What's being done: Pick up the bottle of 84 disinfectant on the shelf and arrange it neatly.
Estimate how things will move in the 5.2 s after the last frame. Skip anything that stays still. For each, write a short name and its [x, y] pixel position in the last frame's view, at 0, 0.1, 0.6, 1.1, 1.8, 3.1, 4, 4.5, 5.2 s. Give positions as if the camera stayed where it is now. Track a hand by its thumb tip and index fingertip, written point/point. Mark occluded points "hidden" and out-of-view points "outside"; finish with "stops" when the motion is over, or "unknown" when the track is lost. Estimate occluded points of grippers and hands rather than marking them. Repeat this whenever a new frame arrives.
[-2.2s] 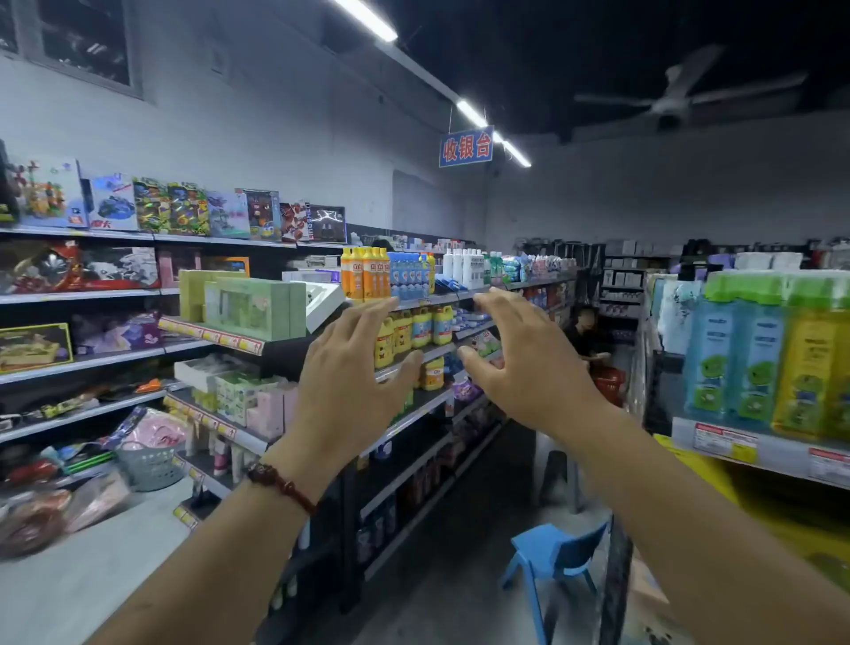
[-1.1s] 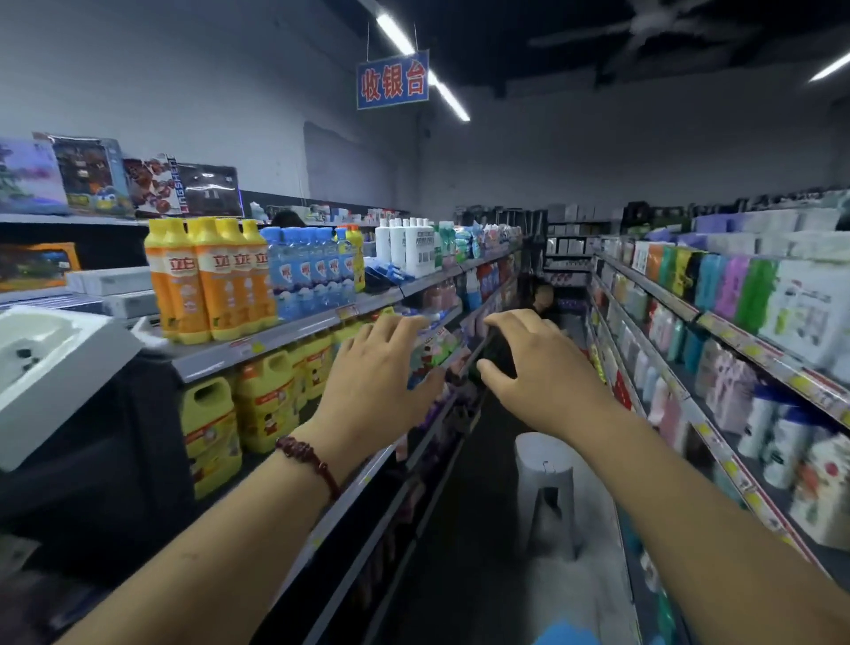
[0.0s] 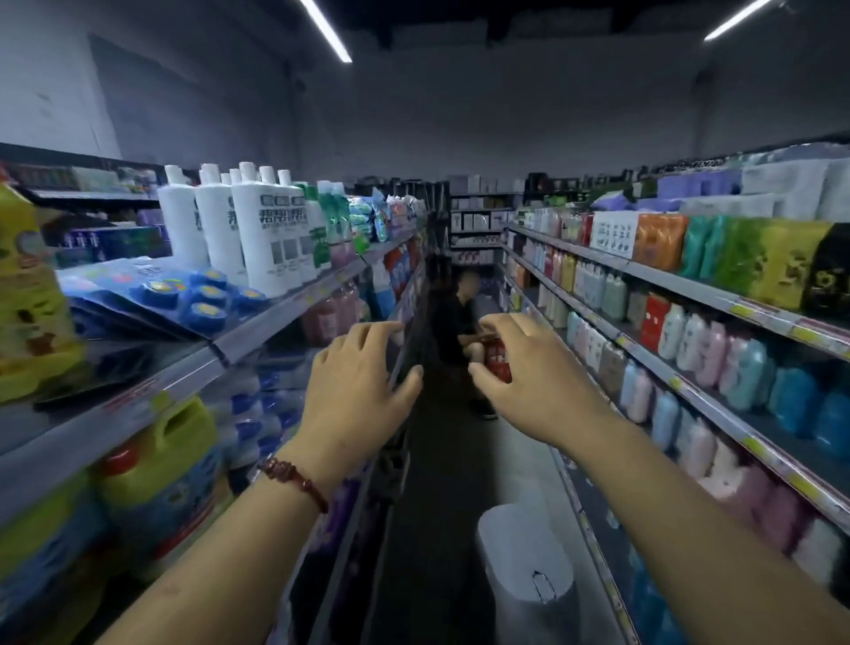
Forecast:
red-capped 84 disinfectant bottle: hidden hidden hidden hidden hidden [337, 420] [337, 420] [307, 429] [337, 426]
left hand: [420, 366]/[399, 326] [420, 335]/[403, 307] [390, 290]/[376, 274] [366, 293]/[352, 282] [350, 316]/[329, 305] [386, 394]/[375, 379] [349, 440]/[332, 435] [310, 439]/[297, 442] [331, 433]/[335, 429]
right hand: [471, 360]/[482, 317] [458, 330]/[468, 295] [410, 283]/[414, 263] [361, 281]/[356, 269] [348, 314]/[332, 304] [385, 377]/[370, 356] [357, 428]/[341, 415] [339, 435]/[322, 422] [331, 439]/[307, 417]

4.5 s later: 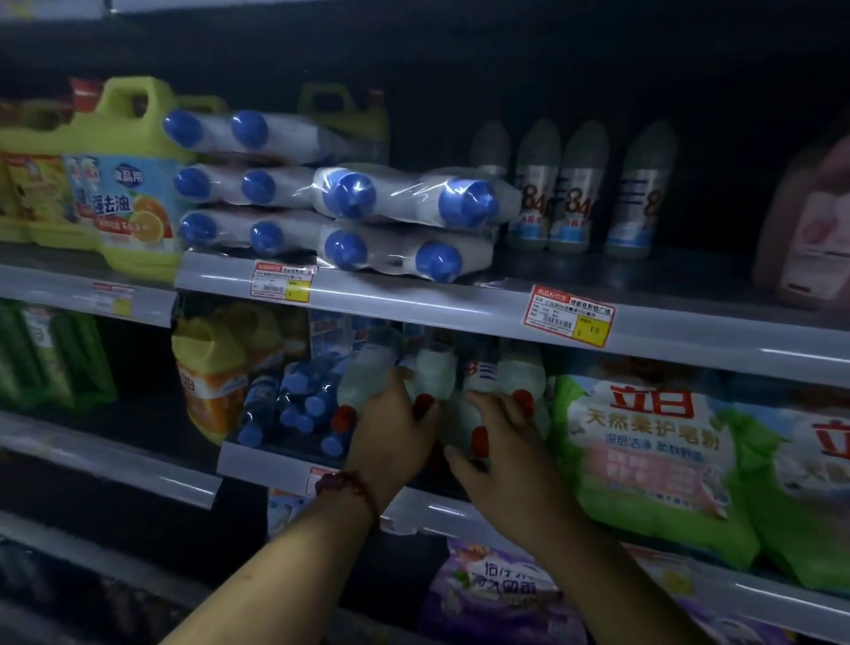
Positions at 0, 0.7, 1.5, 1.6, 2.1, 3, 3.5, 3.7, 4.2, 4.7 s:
red-capped 84 disinfectant bottle: [433, 372] [386, 387] [574, 282] [641, 287] [712, 199] [646, 191] [644, 191] [634, 189] [606, 190] [612, 191]
left hand: [435, 399]/[414, 376] [323, 360]/[336, 366] [543, 366]/[526, 270] [585, 387]/[604, 262] [721, 230]/[713, 195] [604, 252]/[597, 239] [612, 253]/[610, 239] [612, 244]/[597, 243] [608, 234]/[580, 233] [606, 244]/[582, 229]
right hand: [444, 444]/[460, 392] [411, 419]/[430, 343] [521, 348]/[562, 311] [577, 335]/[614, 302] [683, 177]/[694, 215] [656, 250]/[670, 236] [657, 245]/[653, 244] [649, 258]/[641, 249] [650, 256]/[631, 231] [648, 254]/[632, 225]

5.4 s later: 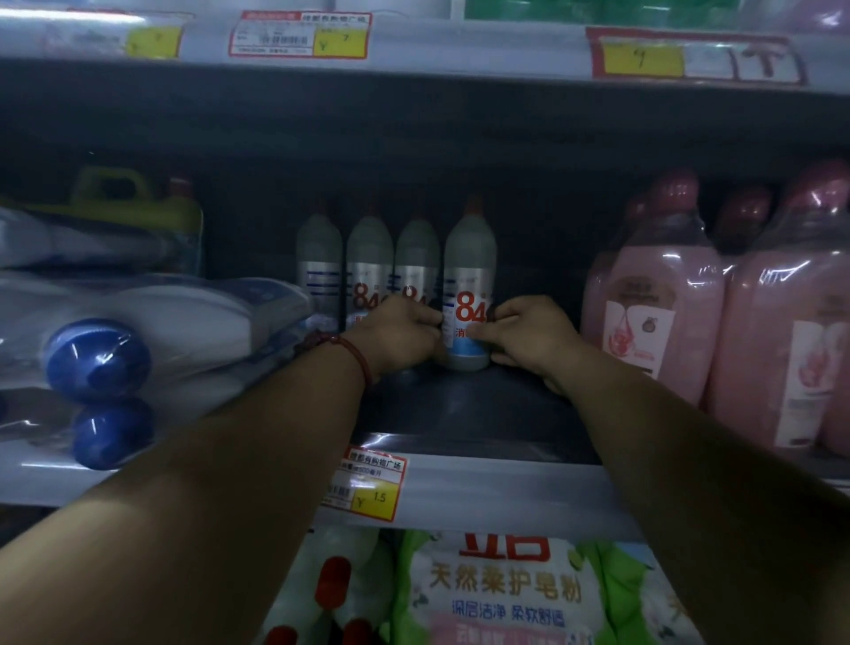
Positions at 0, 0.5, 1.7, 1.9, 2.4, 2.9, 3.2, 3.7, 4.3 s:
red-capped 84 disinfectant bottle: hidden hidden [322, 577] [322, 577] [322, 577] [341, 566] [406, 571] outside outside
left hand: [442, 361]/[452, 344] [427, 330]/[411, 325] outside/[244, 643] outside/[266, 581] [284, 613]/[314, 529] [285, 625]/[307, 547] [351, 594]/[340, 499] outside outside
right hand: [461, 334]/[481, 335] [473, 330]/[493, 322] outside/[329, 591] outside/[354, 555] [365, 592]/[342, 499] [345, 590]/[350, 516] [453, 577]/[441, 529] [401, 611]/[378, 591] outside

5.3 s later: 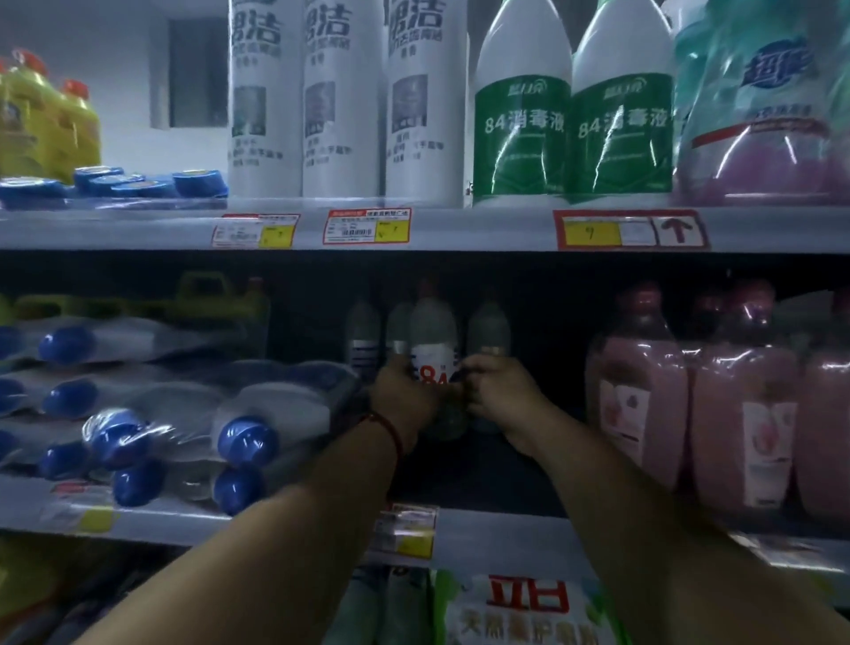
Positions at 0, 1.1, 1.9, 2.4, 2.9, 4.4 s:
red-capped 84 disinfectant bottle: [434, 362] [447, 353] [451, 340] stops
red-capped 84 disinfectant bottle: [341, 635] [341, 635] [341, 635] [341, 635] [339, 614] [414, 445]
left hand: [457, 385]/[432, 373] [417, 408]/[409, 402] [365, 614]/[374, 561] outside/[319, 627] outside/[348, 611] [390, 558]/[384, 485]
right hand: [469, 385]/[448, 376] [463, 419]/[451, 419] [408, 574]/[399, 533] outside/[398, 618] [380, 636]/[368, 593] [407, 508]/[401, 457]

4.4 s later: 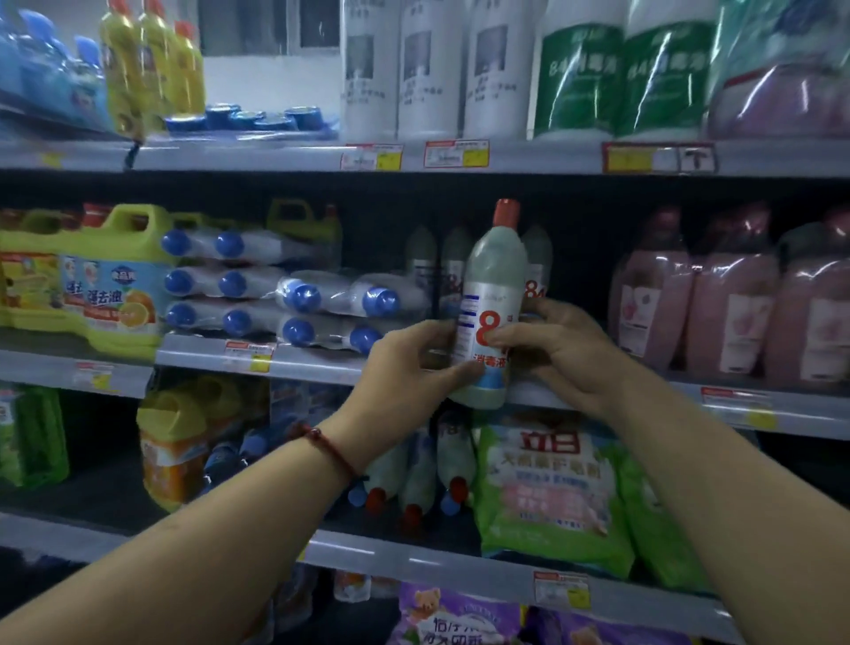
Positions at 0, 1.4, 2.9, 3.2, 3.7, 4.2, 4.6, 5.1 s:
red-capped 84 disinfectant bottle: [490, 309] [461, 266] [457, 264] [456, 271] stops
red-capped 84 disinfectant bottle: hidden hidden hidden hidden hidden [388, 452] [376, 436] [353, 432]
left hand: [478, 368]/[471, 332] [462, 308]/[455, 301] [483, 304]/[474, 305] [495, 327]/[494, 295] [402, 488]/[393, 438] [394, 500]/[380, 457] [362, 419]/[358, 431] [308, 409]/[326, 422]
right hand: [488, 342]/[480, 318] [452, 294]/[476, 309] [484, 302]/[479, 292] [506, 314]/[500, 283] [433, 467]/[420, 425] [416, 482]/[407, 438] [380, 474]/[385, 409] [353, 470]/[356, 422]

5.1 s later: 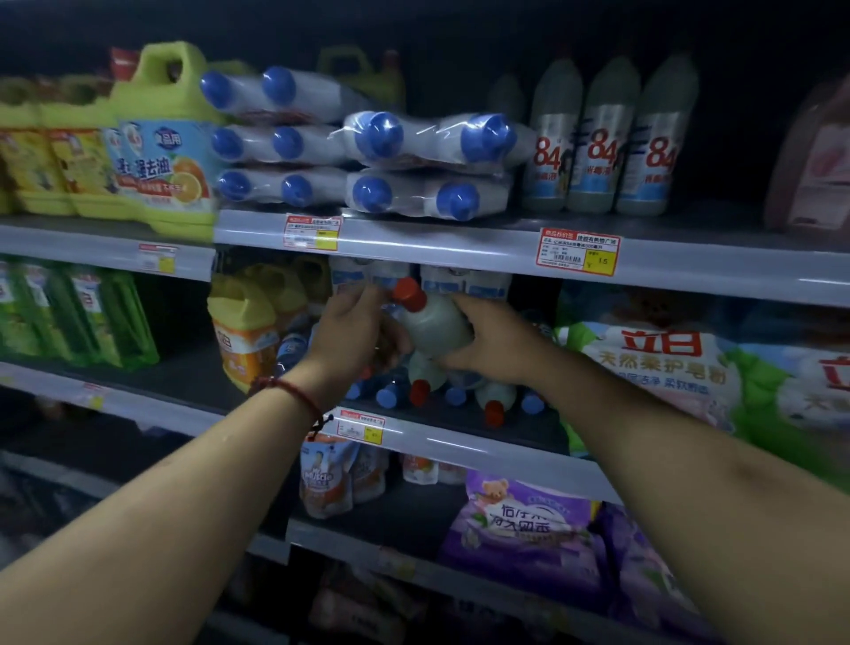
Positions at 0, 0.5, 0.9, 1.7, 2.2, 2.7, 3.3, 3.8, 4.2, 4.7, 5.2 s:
red-capped 84 disinfectant bottle: [433, 322] [454, 291] [588, 165] [650, 139] [651, 138] [662, 122] [659, 128] stops
shrink-wrapped packs of white bottles with blue caps: [432, 164] [432, 164] [432, 164] [432, 164] [432, 164] [432, 164] [426, 160] [402, 163] stops
left hand: [381, 295]/[403, 310] [470, 389]/[457, 330] [632, 247]/[594, 210] [657, 185]/[649, 157] [629, 188]/[620, 194] [548, 166]/[553, 159] [373, 91]/[390, 146] [300, 109]/[351, 156] [433, 286]/[434, 265] [515, 389]/[502, 345] [558, 390]/[544, 351]
right hand: [432, 363]/[432, 314] [435, 313]/[439, 280] [604, 141]/[590, 167] [664, 141]/[660, 142] [644, 168]/[657, 168] [613, 141]/[635, 109] [497, 90]/[470, 138] [475, 99]/[472, 149] [494, 193]/[492, 148] [564, 369]/[556, 320] [575, 378]/[564, 328]

